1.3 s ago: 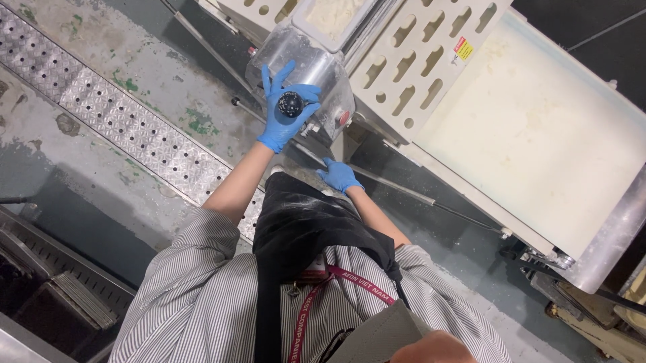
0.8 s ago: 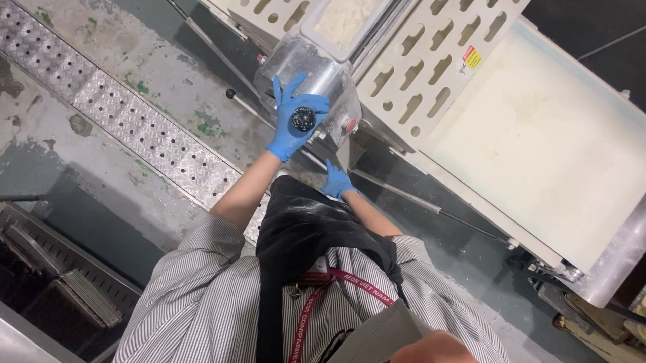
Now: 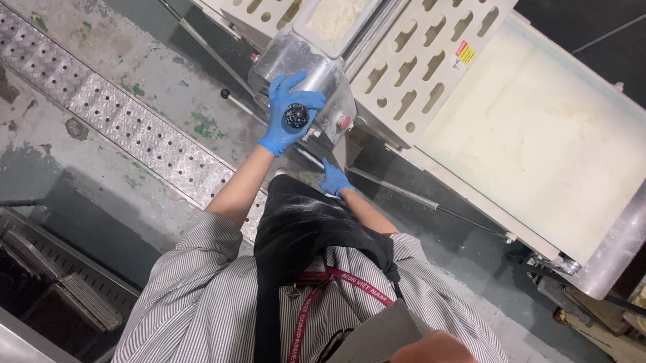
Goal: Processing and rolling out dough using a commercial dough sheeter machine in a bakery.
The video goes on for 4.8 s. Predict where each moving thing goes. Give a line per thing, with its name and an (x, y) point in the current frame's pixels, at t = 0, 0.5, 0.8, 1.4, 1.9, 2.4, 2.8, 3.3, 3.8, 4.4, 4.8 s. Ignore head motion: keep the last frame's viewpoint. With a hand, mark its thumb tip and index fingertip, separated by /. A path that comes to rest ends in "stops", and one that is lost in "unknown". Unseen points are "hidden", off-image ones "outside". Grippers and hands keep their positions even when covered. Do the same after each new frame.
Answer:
left hand: (316, 107)/(321, 107) (321, 111)/(320, 107) (322, 112)/(320, 107) (322, 111)/(320, 107) (319, 109)/(322, 107) (320, 113)/(326, 112) (317, 113)/(326, 112) (318, 111)/(325, 111) (315, 116)/(323, 115) (319, 123)/(324, 124) (319, 122)/(323, 124)

